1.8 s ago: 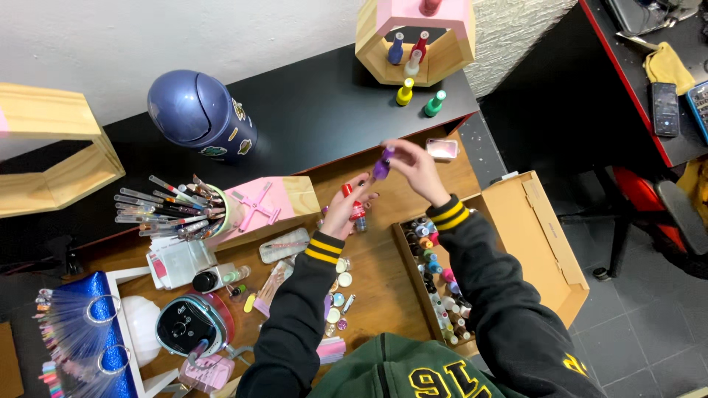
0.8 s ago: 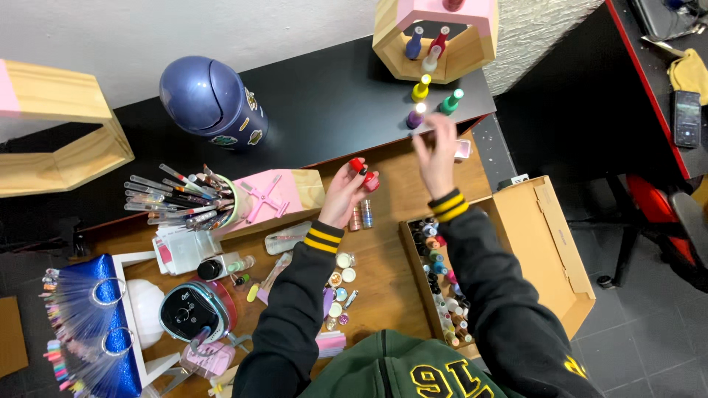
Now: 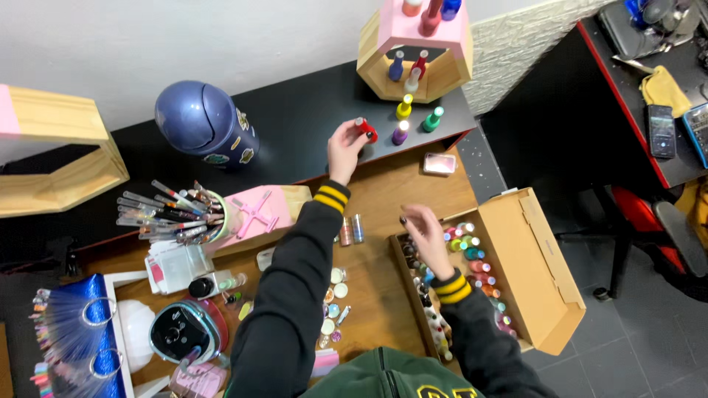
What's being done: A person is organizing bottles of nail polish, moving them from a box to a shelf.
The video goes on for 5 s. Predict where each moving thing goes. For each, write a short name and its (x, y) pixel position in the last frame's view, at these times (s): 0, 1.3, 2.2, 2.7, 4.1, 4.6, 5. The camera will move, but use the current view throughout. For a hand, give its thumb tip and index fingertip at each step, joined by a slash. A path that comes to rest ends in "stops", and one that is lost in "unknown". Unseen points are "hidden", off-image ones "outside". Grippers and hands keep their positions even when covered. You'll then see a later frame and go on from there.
red nail polish bottle: (367, 130) (370, 101) stops
lime green nail polish bottle: hidden (462, 246) (431, 291) (400, 277) (369, 215) (360, 173) (362, 126)
left hand: (372, 136)/(361, 121) (384, 203)/(382, 193) (432, 302)/(434, 275) (404, 284)/(405, 270) (366, 214)/(374, 206) (362, 166)/(363, 159) (366, 128)/(364, 112)
right hand: (404, 220)/(406, 207) (474, 266)/(472, 258) (440, 287)/(440, 274) (437, 256)/(433, 246) (423, 251)/(425, 244) (430, 248)/(432, 244) (433, 247)/(435, 245)

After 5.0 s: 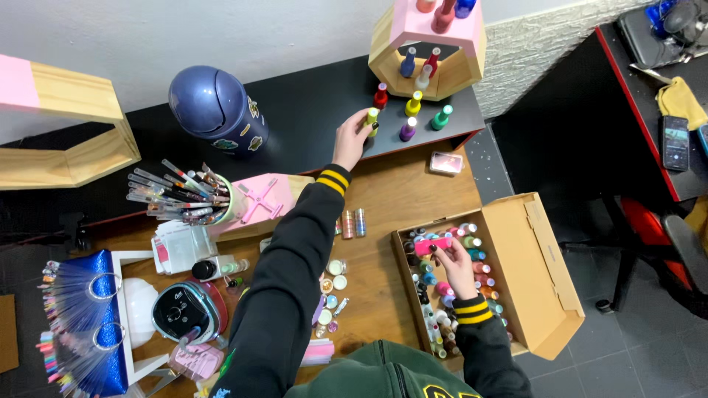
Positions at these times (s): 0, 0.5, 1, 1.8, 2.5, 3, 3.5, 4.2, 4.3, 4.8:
hot pink nail polish bottle: (431, 245) (434, 245) (431, 237) (368, 165) (349, 139) stops
light blue nail polish bottle: hidden hidden hidden hidden hidden hidden hidden (405, 267) (401, 266) (384, 259)
nude beige nail polish bottle: hidden hidden hidden hidden hidden hidden hidden (446, 241) (443, 240) (440, 261)
left hand: (374, 124)/(373, 108) (379, 121)/(384, 107) (377, 148)/(377, 128) (374, 180)/(367, 158) (353, 149)/(348, 130) (369, 202)/(363, 182) (389, 287)/(391, 272) (404, 281)/(408, 265) (398, 279)/(402, 263) (388, 274)/(392, 260)
right hand: (433, 246)/(435, 244) (437, 246)/(439, 244) (435, 236)/(436, 233) (419, 209)/(416, 198) (468, 261)/(463, 256) (460, 263)/(458, 253) (433, 240)/(431, 230) (445, 239)/(445, 229) (445, 241)/(442, 229) (453, 259)/(453, 249)

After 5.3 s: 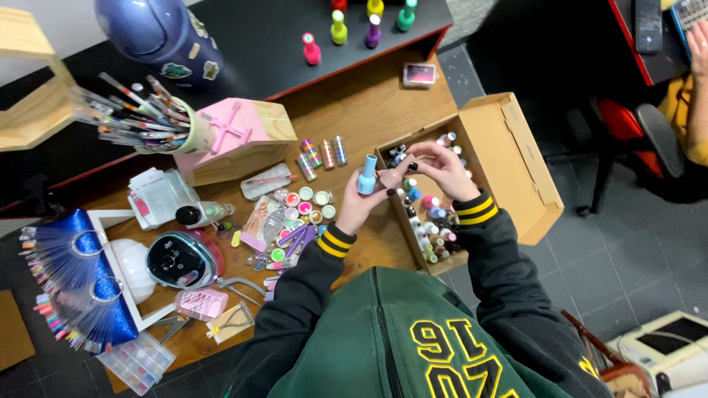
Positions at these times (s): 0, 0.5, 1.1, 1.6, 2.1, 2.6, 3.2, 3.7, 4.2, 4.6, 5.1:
light blue nail polish bottle: (367, 177) (324, 165) (305, 140) (289, 98) (292, 76) (281, 70) outside outside stops
nude beige nail polish bottle: (395, 175) (339, 73) (305, 11) (307, 16) (307, 16) (307, 16) (307, 16) (307, 16) (307, 13) stops
left hand: (392, 192)/(376, 172) (330, 173)/(323, 154) (309, 149)/(305, 138) (296, 106)/(290, 96) (304, 95)/(291, 74) (278, 89)/(300, 87) (313, 144)/(320, 137) (317, 152)/(323, 147) (321, 160)/(327, 156) (323, 175)/(330, 170) (354, 185)/(359, 182)
right hand: (412, 164)/(410, 146) (347, 67)/(341, 49) outside (305, 10)/outside (290, 59)/(279, 49) (288, 56)/(274, 45) outside outside (305, 3)/(305, 0) (353, 31)/(345, 11) (453, 146)/(451, 133)

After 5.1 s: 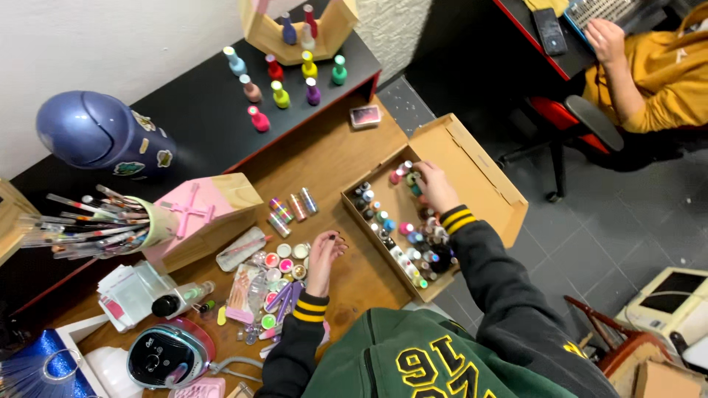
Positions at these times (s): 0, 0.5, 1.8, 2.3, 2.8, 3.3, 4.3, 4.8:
coral pink nail polish bottle: (397, 175) (397, 177) (343, 201) (336, 209) (300, 206) (276, 217) (252, 195) (216, 94)
white nail polish bottle: hidden hidden (388, 184) (363, 204) (324, 208) (243, 143) (225, 133) (225, 133)
left hand: (332, 238)/(336, 234) (360, 232)/(361, 225) (353, 209)/(346, 196) (355, 211)/(346, 202) (307, 210)/(318, 204) (277, 222)/(280, 214) (272, 195)/(247, 182) (292, 229)/(287, 220)
right hand: (415, 179)/(410, 167) (396, 174)/(396, 169) (400, 170)/(394, 168) (372, 182)/(370, 189) (328, 202)/(319, 193) (239, 140)/(238, 130) (235, 183)/(244, 179) (210, 94)/(214, 83)

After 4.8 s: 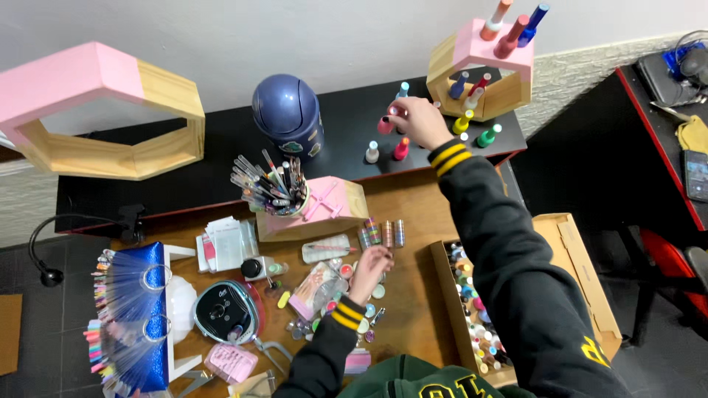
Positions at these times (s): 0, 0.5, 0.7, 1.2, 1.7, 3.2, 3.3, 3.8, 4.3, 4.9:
pale periwinkle nail polish bottle: hidden hidden hidden hidden hidden (424, 214) (418, 183) (371, 97) (361, 100) (359, 104)
left hand: (386, 258)/(384, 247) (380, 271)/(380, 268) (383, 276)/(382, 272) (390, 297)/(390, 292) (407, 308)/(406, 302) (410, 268)/(401, 243) (400, 271)/(396, 252) (372, 282)/(376, 272) (376, 279)/(380, 270) (376, 277)/(381, 270)
right hand: (385, 121)/(391, 113) (378, 120)/(382, 116) (381, 120)/(383, 111) (482, 224)/(483, 216) (459, 258)/(462, 248) (430, 206)/(431, 194) (423, 175)/(424, 162) (371, 92)/(369, 86) (362, 95)/(357, 89) (377, 116)/(380, 111)

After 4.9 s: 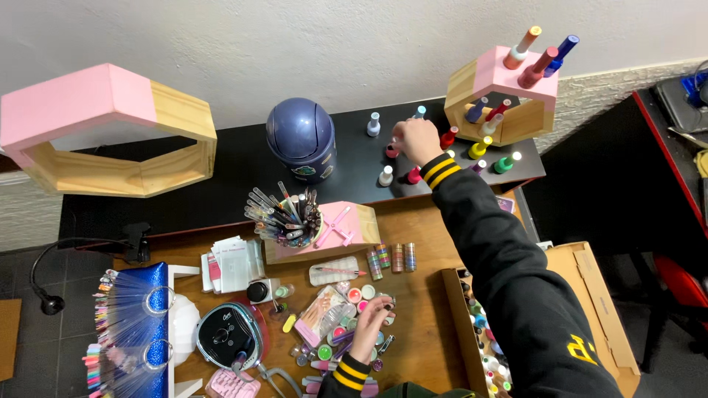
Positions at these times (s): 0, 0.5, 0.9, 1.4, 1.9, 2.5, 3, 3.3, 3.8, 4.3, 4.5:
pair of green and blue nail polish bottles: hidden hidden (484, 320) (479, 313) (503, 348) (446, 354) (440, 347) (459, 356) (443, 357) (433, 354) (428, 359)
peach nail polish bottle: hidden hidden (473, 301) (473, 301) (473, 301) (473, 301) (496, 321) (476, 366) (458, 358) (446, 354) (439, 358)
left hand: (387, 310)/(392, 302) (384, 320)/(388, 308) (399, 332)/(399, 319) (418, 339)/(418, 327) (460, 354)/(458, 326) (458, 364)/(458, 350) (452, 344)/(448, 330) (474, 372)/(470, 347) (461, 357)/(454, 343) (449, 350)/(443, 337) (442, 351)/(442, 342)
right hand: (392, 141)/(395, 135) (455, 196)/(457, 188) (501, 305)/(500, 294) (474, 309)/(474, 300) (502, 341)/(500, 329) (484, 307)/(484, 294) (495, 315)/(494, 300) (480, 355)/(476, 338) (493, 335)/(490, 323) (496, 333)/(495, 324) (519, 346)/(522, 333)

